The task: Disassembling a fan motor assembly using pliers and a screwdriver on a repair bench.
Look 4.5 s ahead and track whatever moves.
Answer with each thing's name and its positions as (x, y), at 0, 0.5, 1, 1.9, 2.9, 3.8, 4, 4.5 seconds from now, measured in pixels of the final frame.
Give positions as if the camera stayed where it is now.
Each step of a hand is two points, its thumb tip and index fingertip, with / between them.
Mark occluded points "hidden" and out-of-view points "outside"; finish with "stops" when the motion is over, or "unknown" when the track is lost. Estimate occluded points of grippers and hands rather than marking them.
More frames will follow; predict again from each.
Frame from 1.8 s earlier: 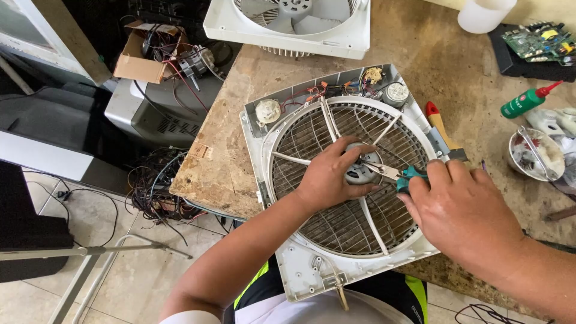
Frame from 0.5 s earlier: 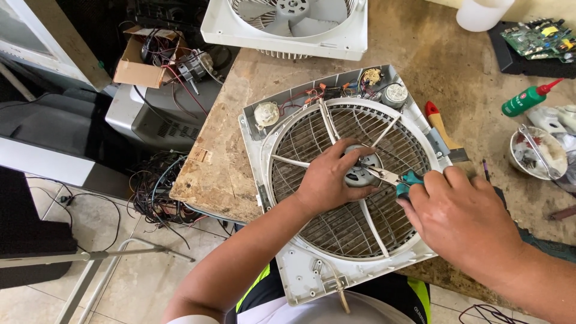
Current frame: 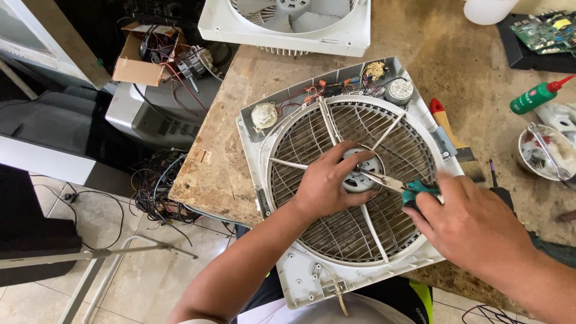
white fan housing with grille and motor: (349, 180) (354, 178) (361, 181) (360, 181) (347, 181) (354, 183) stops
green-handled long-nose pliers: (408, 189) (404, 205) (513, 244) (444, 196) (391, 174) (390, 176) (391, 171) (391, 192)
left hand: (375, 193)/(372, 153) (373, 196)/(371, 157) (377, 192)/(371, 149) (363, 159)/(358, 141) (357, 178)/(354, 148) (364, 141)/(363, 138) (362, 142)/(362, 137) (377, 201)/(362, 143)
right hand: (410, 213)/(432, 202) (418, 200)/(401, 218) (518, 260)/(538, 275) (458, 201)/(453, 227) (392, 178)/(388, 190) (392, 181)/(389, 187) (393, 178)/(393, 180) (390, 202)/(392, 224)

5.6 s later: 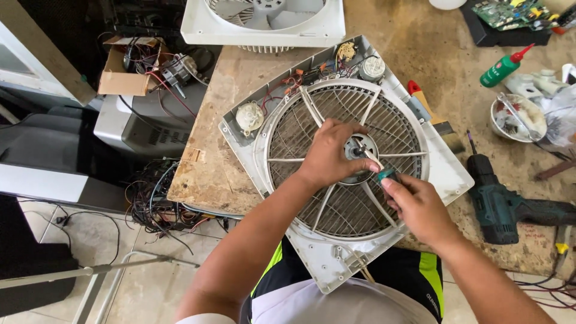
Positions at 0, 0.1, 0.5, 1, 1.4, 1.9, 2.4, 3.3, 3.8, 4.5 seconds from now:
white fan housing with grille and motor: (345, 160) (345, 161) (346, 160) (349, 158) (348, 160) (357, 164) stops
green-handled long-nose pliers: (384, 173) (384, 175) (386, 178) (393, 170) (398, 173) stops
left hand: (377, 169)/(364, 133) (378, 170)/(365, 133) (380, 171)/(366, 133) (387, 165)/(374, 125) (384, 171)/(377, 136) (388, 167)/(372, 134) stops
right hand: (386, 180)/(389, 199) (387, 179)/(385, 192) (391, 179)/(394, 197) (399, 176)/(390, 163) (397, 184)/(395, 191) (396, 188)/(396, 194) (395, 190)/(392, 192) stops

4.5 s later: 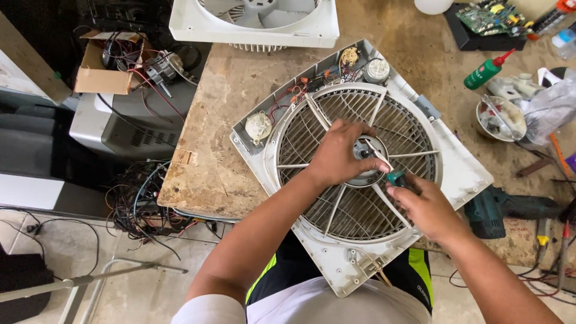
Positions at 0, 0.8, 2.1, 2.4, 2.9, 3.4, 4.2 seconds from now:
white fan housing with grille and motor: (356, 165) (359, 167) (363, 168) (361, 165) (359, 167) (349, 170) (344, 168)
green-handled long-nose pliers: (394, 176) (394, 180) (394, 175) (407, 161) (413, 155) (451, 171) (450, 193)
left hand: (386, 171)/(372, 137) (389, 173)/(375, 139) (389, 169)/(373, 137) (370, 175)/(371, 121) (372, 176)/(371, 117) (336, 151)/(327, 99) (271, 177)/(261, 170)
right hand: (392, 193)/(391, 195) (389, 196)/(387, 194) (394, 192)/(390, 193) (410, 171)/(404, 177) (409, 166)/(408, 165) (444, 183)/(440, 176) (441, 201)/(444, 203)

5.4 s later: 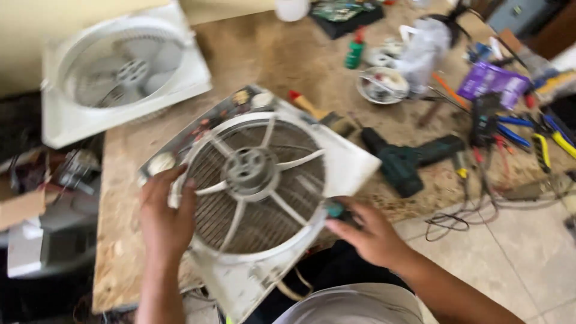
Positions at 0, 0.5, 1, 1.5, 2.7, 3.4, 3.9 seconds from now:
white fan housing with grille and motor: (255, 187) (267, 182) (255, 180) (263, 182) stops
green-handled long-nose pliers: (333, 209) (392, 163) (452, 158) (418, 135) (334, 149) (397, 121) (391, 120)
left hand: (188, 183)/(184, 167) (240, 164)/(237, 153) (230, 161)/(230, 152) (237, 166)/(238, 158) (236, 159)/(238, 152) (245, 165)/(248, 167) (246, 168)/(246, 167)
right hand: (328, 224)/(324, 210) (383, 176)/(371, 167) (443, 169)/(436, 169) (414, 148)/(418, 139) (341, 166)/(349, 157) (397, 129)/(408, 128) (394, 129)/(398, 121)

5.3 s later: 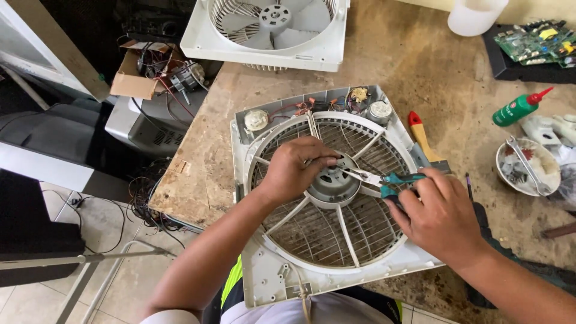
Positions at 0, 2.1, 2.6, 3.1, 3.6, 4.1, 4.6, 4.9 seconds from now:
green-handled long-nose pliers: (387, 184) (496, 205) stops
yellow-handled wire strippers: hidden (561, 258) (381, 183) (378, 184) (379, 185) stops
left hand: (336, 162)/(339, 157) (337, 201)/(341, 157) (328, 162)/(333, 156) (330, 163)/(333, 155) (330, 163)/(333, 156) (331, 163)/(333, 156) (330, 163)/(334, 156) (335, 215)/(338, 152)
right hand: (387, 204)/(411, 206) (575, 315)/outside (388, 210)/(395, 170) (386, 208)/(388, 175) (388, 206)/(388, 174) (386, 205)/(387, 174) (388, 206)/(389, 175) (386, 217)/(385, 178)

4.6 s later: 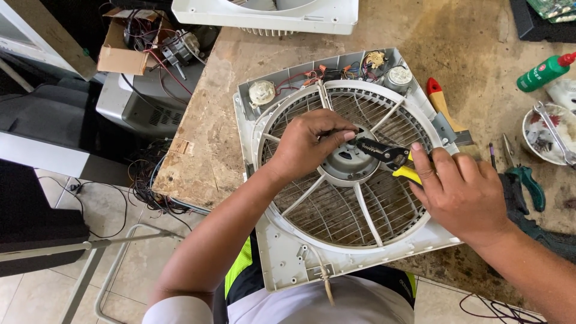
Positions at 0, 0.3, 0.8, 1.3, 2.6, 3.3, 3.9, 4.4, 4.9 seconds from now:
yellow-handled wire strippers: (399, 159) (398, 163) (398, 167) (394, 165) (394, 166) (396, 166) (476, 156) (559, 97) (465, 65)
left hand: (353, 136)/(356, 128) (358, 192)/(359, 123) (364, 177)/(354, 121) (368, 171)/(354, 121) (369, 170)/(352, 123) (368, 172)/(352, 121) (366, 172)/(361, 122) (356, 139)/(357, 134) (359, 138)/(357, 132)
right hand: (411, 180)/(415, 147) (410, 191)/(412, 150) (408, 193)/(416, 151) (404, 194)/(411, 154) (408, 191)/(412, 155) (409, 197)/(410, 156) (479, 189)/(491, 137) (545, 117)/outside (452, 72)/(481, 58)

